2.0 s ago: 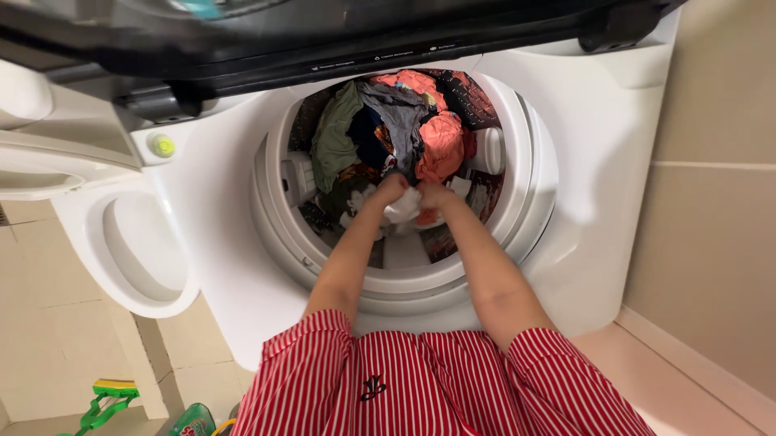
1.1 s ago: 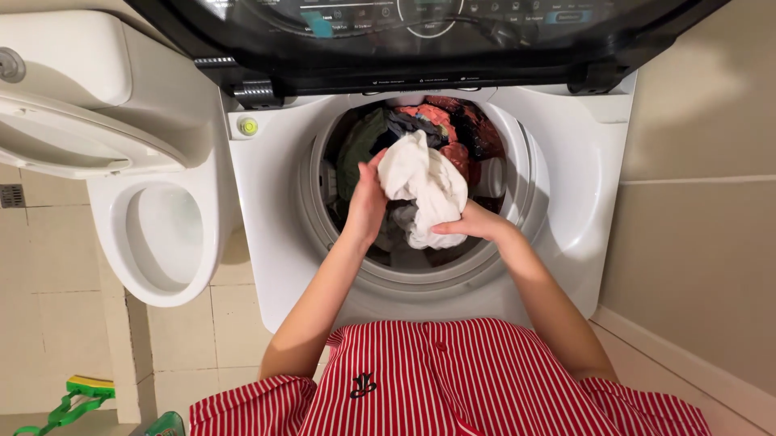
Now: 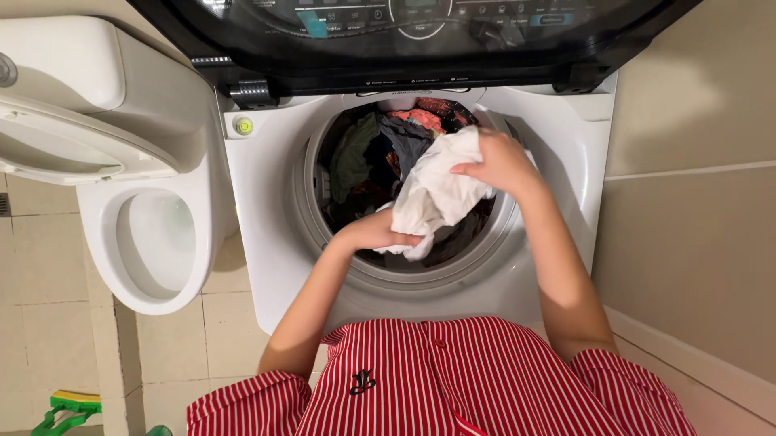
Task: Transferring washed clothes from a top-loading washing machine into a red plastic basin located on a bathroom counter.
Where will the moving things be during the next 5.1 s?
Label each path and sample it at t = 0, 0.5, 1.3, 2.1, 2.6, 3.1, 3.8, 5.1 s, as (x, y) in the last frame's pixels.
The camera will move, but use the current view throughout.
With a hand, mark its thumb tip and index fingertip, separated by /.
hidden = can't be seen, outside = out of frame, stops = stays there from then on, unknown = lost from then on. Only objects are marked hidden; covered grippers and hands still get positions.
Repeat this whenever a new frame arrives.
white garment: (439, 190) (405, 213) (426, 193) (437, 193) (420, 218) (388, 218) (364, 296) outside
left hand: (420, 246)/(429, 215) (397, 220)/(416, 201) (366, 211)/(359, 200) (389, 208)/(381, 191) (420, 216)/(414, 205) (363, 236)/(361, 203) (316, 301)/(323, 251) outside
right hand: (450, 176)/(455, 151) (468, 181)/(463, 196) (507, 167)/(505, 153) (489, 183)/(485, 157) (432, 217)/(419, 190) (412, 238)/(412, 185) (395, 328)/(397, 284) outside

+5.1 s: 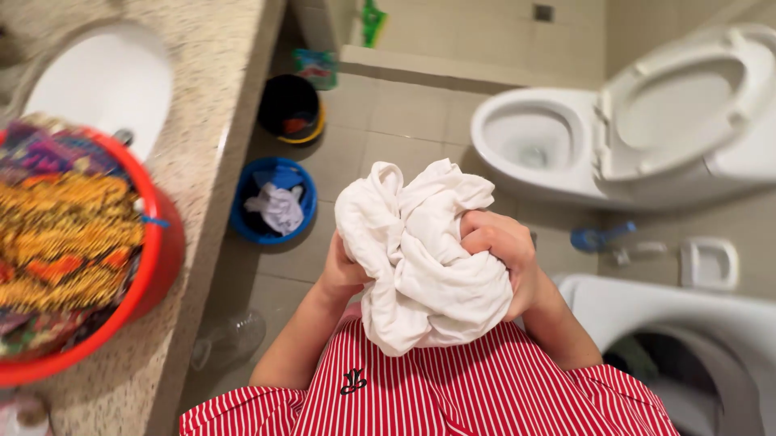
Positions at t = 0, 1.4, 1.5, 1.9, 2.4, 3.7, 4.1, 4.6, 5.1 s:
white garment: (420, 257) (34, 248) (12, 244) outside outside (23, 247) (29, 248) (23, 252) (23, 254)
left hand: (385, 265)/(385, 205) (19, 299)/outside (5, 294)/outside outside outside outside (9, 228)/outside (3, 229)/outside outside
right hand: (455, 291)/(468, 259) (26, 232)/outside (1, 224)/outside outside outside (51, 259)/outside (54, 260)/outside (50, 262)/outside outside

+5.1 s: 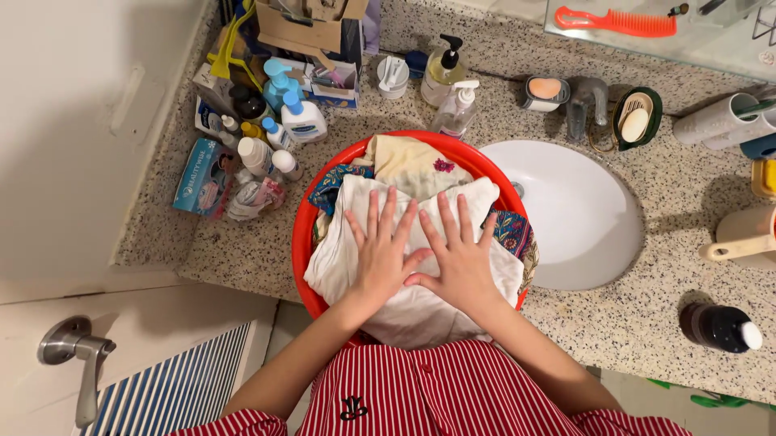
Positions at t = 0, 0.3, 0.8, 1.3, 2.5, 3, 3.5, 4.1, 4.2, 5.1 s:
left hand: (432, 252)/(412, 203) (446, 317)/(430, 263) (465, 372)/(453, 326) outside/(486, 409) outside outside outside outside outside outside
right hand: (403, 285)/(423, 212) (408, 331)/(431, 273) (420, 368)/(450, 333) (419, 429)/(471, 416) outside outside outside outside outside outside

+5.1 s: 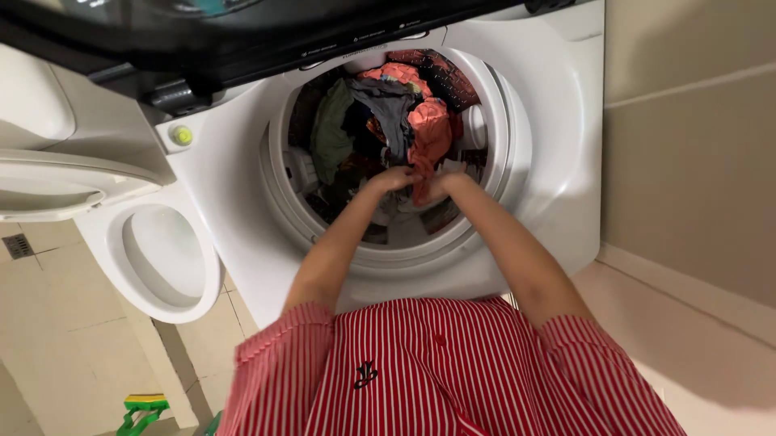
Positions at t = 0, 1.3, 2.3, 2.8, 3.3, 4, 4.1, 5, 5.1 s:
coral pink garment: (428, 131) (423, 123) (411, 156) (410, 194) (388, 196) (393, 184) (391, 188) (365, 181) (392, 181)
left hand: (426, 177)/(419, 171) (442, 135)/(436, 129) (417, 131)/(420, 125) (410, 210)/(405, 213) (355, 207)/(366, 211) (395, 208)/(403, 190) (381, 203)/(394, 198) (321, 172)/(350, 157) (327, 169)/(357, 156)
right hand: (411, 191)/(415, 159) (415, 169)/(431, 143) (426, 176)/(423, 140) (421, 167)/(405, 147) (413, 181)/(419, 182) (418, 208)/(394, 167) (426, 229)/(403, 176) (435, 214)/(421, 162) (450, 189)/(441, 140)

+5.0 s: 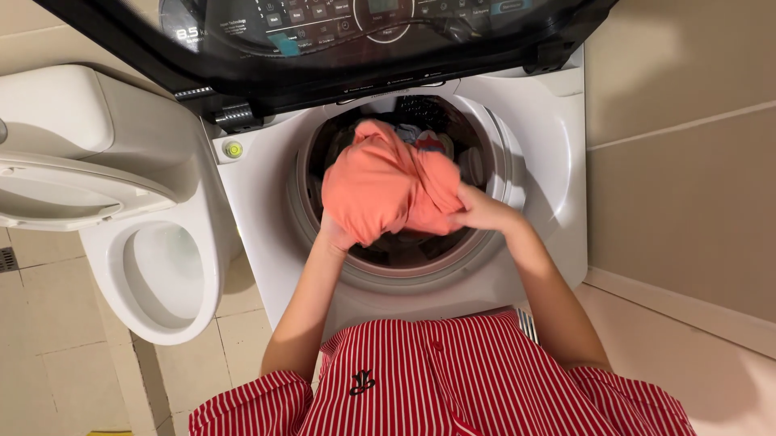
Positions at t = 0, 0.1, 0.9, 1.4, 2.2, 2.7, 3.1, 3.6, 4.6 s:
coral pink garment: (388, 188) (412, 190) (422, 198) (411, 211) (397, 203) (383, 218) (401, 211) (402, 240) (353, 373)
left hand: (354, 175)/(379, 165) (356, 176)/(382, 168) (359, 206)/(349, 170) (354, 231)/(348, 221) (388, 208)/(401, 190) (335, 234)/(369, 191) (373, 215)/(373, 186) (388, 245)/(383, 201) (333, 435)/(284, 380)
right hand: (447, 221)/(436, 176) (464, 196)/(455, 157) (466, 196)/(470, 166) (474, 211)/(464, 179) (438, 216)/(425, 200) (419, 198)/(414, 188) (429, 230)/(422, 193) (412, 261)/(432, 214) (393, 312)/(375, 283)

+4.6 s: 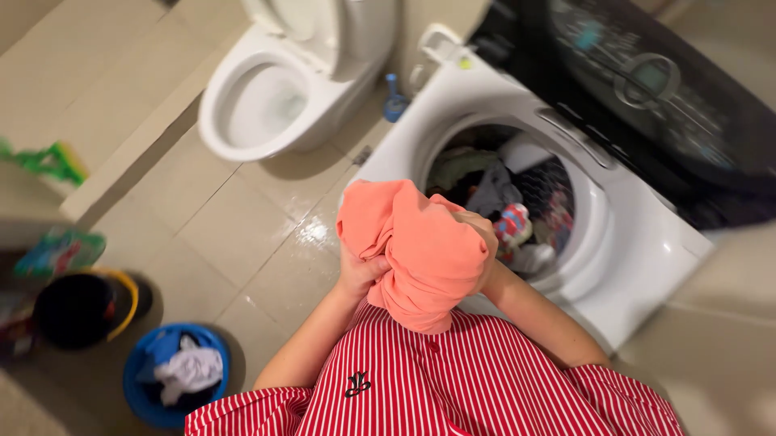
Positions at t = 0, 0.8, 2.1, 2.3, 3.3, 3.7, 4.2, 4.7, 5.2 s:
coral pink garment: (415, 251) (151, 353) outside outside outside outside outside outside outside
left hand: (387, 260)/(375, 205) (82, 423)/(41, 394) outside outside outside outside outside outside outside
right hand: (469, 249)/(483, 218) (174, 283)/(163, 263) outside outside outside outside outside outside outside

